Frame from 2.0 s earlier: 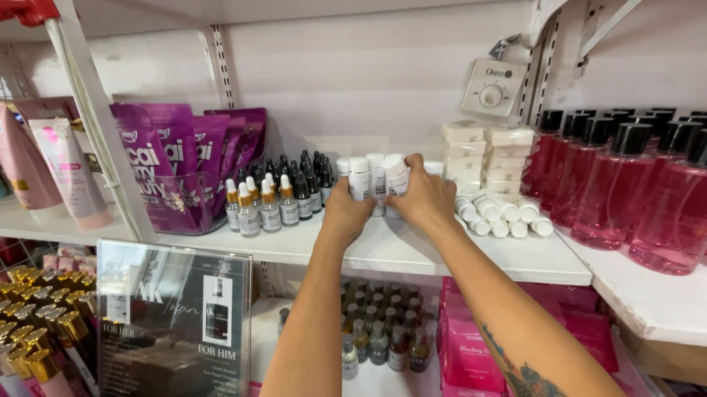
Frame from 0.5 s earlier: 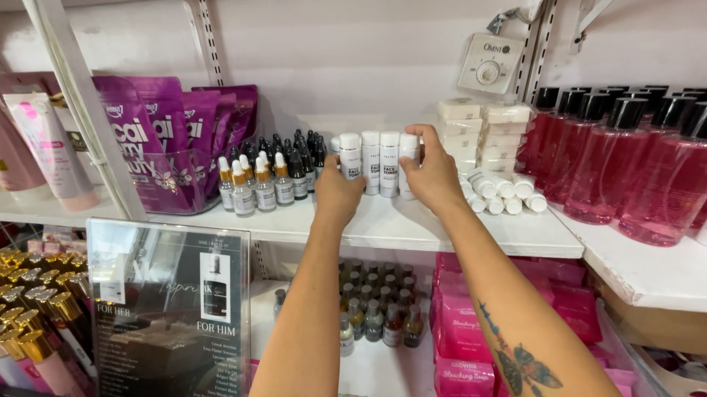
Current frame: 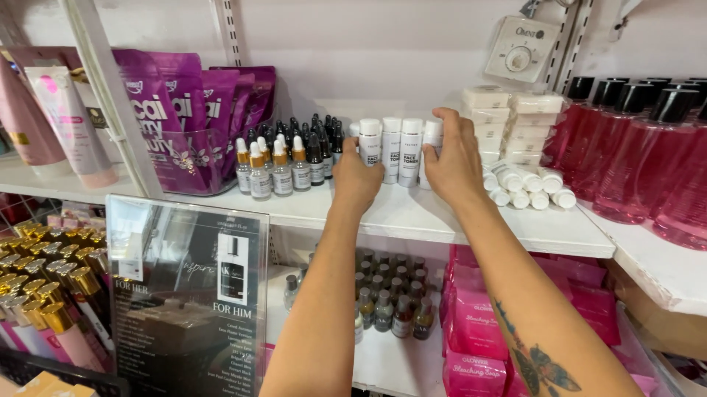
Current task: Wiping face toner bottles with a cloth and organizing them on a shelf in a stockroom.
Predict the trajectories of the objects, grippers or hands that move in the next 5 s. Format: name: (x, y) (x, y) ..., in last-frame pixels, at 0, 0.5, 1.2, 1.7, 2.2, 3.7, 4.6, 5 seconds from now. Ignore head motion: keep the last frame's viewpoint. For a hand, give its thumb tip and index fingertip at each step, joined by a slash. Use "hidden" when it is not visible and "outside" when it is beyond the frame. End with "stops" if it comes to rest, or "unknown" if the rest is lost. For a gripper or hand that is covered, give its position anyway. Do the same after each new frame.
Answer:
white face toner bottle: (370, 147) (366, 143) (359, 138) (358, 146) (363, 146) (361, 146) (357, 145) (353, 144)
white face toner bottle: (391, 151) (384, 144) (382, 145) (376, 148) stops
white face toner bottle: (410, 152) (400, 148) (400, 146) (402, 150) (399, 149) stops
left hand: (381, 166)/(358, 140) (388, 168)/(354, 107) (373, 175)/(370, 106) (363, 176)/(340, 126) (364, 173)/(344, 134) (360, 170)/(344, 142) (372, 173)/(340, 143) (368, 172)/(335, 145)
right hand: (425, 147)/(437, 113) (393, 163)/(391, 115) (400, 171)/(400, 116) (410, 164)/(428, 113) (411, 163)/(412, 116) (423, 165)/(432, 117) (393, 160)/(378, 143) (401, 158)/(387, 133)

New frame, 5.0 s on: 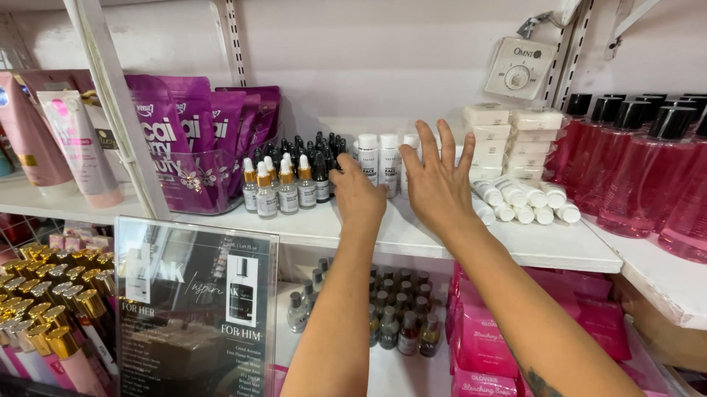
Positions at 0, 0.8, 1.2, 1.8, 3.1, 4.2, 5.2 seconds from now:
white face toner bottle: hidden hidden outside outside (643, 197) (645, 204) (642, 203)
left hand: (385, 189)/(352, 164) (384, 181)/(367, 171) (397, 197)/(372, 168) outside outside outside outside
right hand: (419, 176)/(404, 151) (421, 175)/(432, 147) (430, 178)/(438, 152) outside outside outside outside

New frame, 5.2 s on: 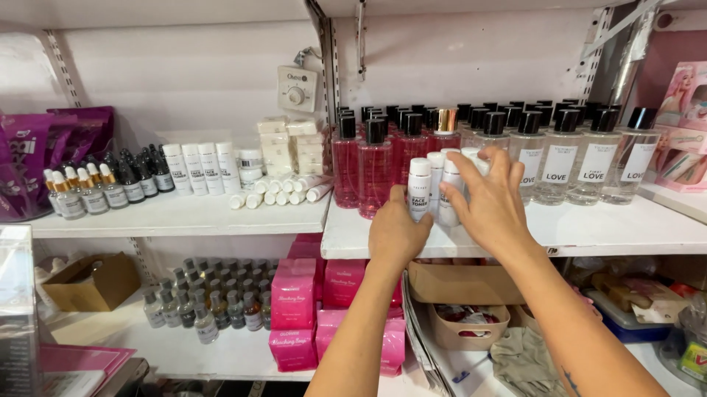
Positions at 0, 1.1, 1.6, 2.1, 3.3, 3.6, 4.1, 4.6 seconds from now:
white face toner bottle: (419, 191) (277, 162) (175, 177) (179, 179) (171, 176) (168, 176) (164, 177) (162, 176)
white face toner bottle: (451, 191) (375, 171) (177, 179) (152, 183) stops
white face toner bottle: (475, 185) (372, 185) (154, 189) (138, 189) (144, 181) (143, 177) (168, 178) (163, 176)
left hand: (430, 217)/(406, 195) (248, 187)/(224, 154) (148, 197)/(134, 178) (149, 195)/(133, 179) (161, 199)/(129, 177) (161, 199)/(129, 181) (160, 207)/(126, 174) (163, 202)/(129, 171)
right hand: (441, 192)/(449, 159) (364, 156)/(371, 134) (154, 160)/(160, 147) (132, 168)/(132, 154) (151, 190)/(145, 150) (160, 184)/(147, 136) (179, 189)/(172, 150) (174, 189)/(169, 146)

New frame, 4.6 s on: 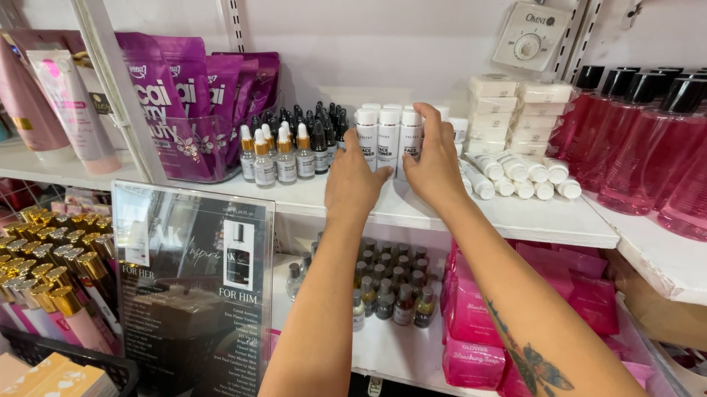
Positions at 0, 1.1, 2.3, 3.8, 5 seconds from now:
left hand: (392, 174)/(353, 132) (397, 173)/(359, 135) (386, 151)/(353, 126) outside outside
right hand: (406, 159)/(417, 104) (407, 157)/(424, 101) (650, 145)/outside outside outside

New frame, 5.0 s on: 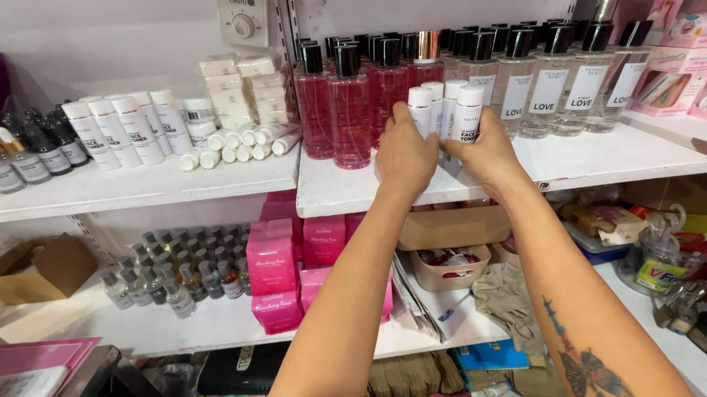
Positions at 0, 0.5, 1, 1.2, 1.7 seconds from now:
pair of white face toner bottles: (425, 115) (426, 115) (429, 116) (431, 114) (281, 71)
pair of white face toner bottles: (463, 117) (462, 118) (468, 119) (470, 118) (418, 78)
left hand: (437, 138)/(405, 112) (433, 143)/(406, 119) (436, 139)/(408, 115) (435, 137)/(410, 110) (318, 92)/(277, 49)
right hand: (440, 144)/(458, 116) (442, 147)/(466, 112) (447, 144)/(463, 114) (449, 139)/(466, 112) (397, 92)/(443, 53)

